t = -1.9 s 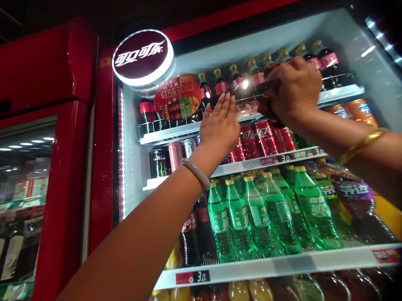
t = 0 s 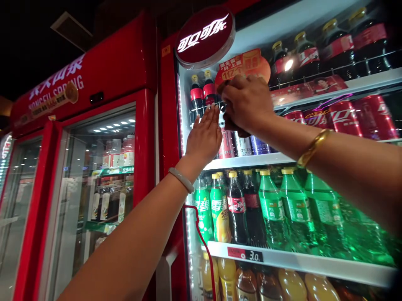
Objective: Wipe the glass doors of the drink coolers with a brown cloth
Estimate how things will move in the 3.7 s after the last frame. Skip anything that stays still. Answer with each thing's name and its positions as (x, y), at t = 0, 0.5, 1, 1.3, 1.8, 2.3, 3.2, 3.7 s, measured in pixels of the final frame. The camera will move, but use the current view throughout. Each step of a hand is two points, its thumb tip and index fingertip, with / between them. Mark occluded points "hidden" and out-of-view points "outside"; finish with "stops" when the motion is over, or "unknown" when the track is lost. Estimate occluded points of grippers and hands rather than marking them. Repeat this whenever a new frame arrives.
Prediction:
brown cloth: (227, 109) (208, 119) (193, 135) (214, 132) (223, 134) (234, 145) (288, 145) (301, 154)
left hand: (218, 128)/(218, 109) (199, 139)/(197, 121) (199, 143)/(197, 127) (198, 150)/(195, 130) (201, 154)/(195, 133) (211, 163)/(209, 139) (262, 162)/(253, 136) (268, 172)/(254, 147)
right hand: (230, 101)/(225, 100) (206, 116)/(202, 111) (198, 133)/(194, 131) (214, 130)/(206, 124) (228, 138)/(220, 132) (244, 157)/(236, 152) (302, 157)/(291, 151) (313, 167)/(301, 162)

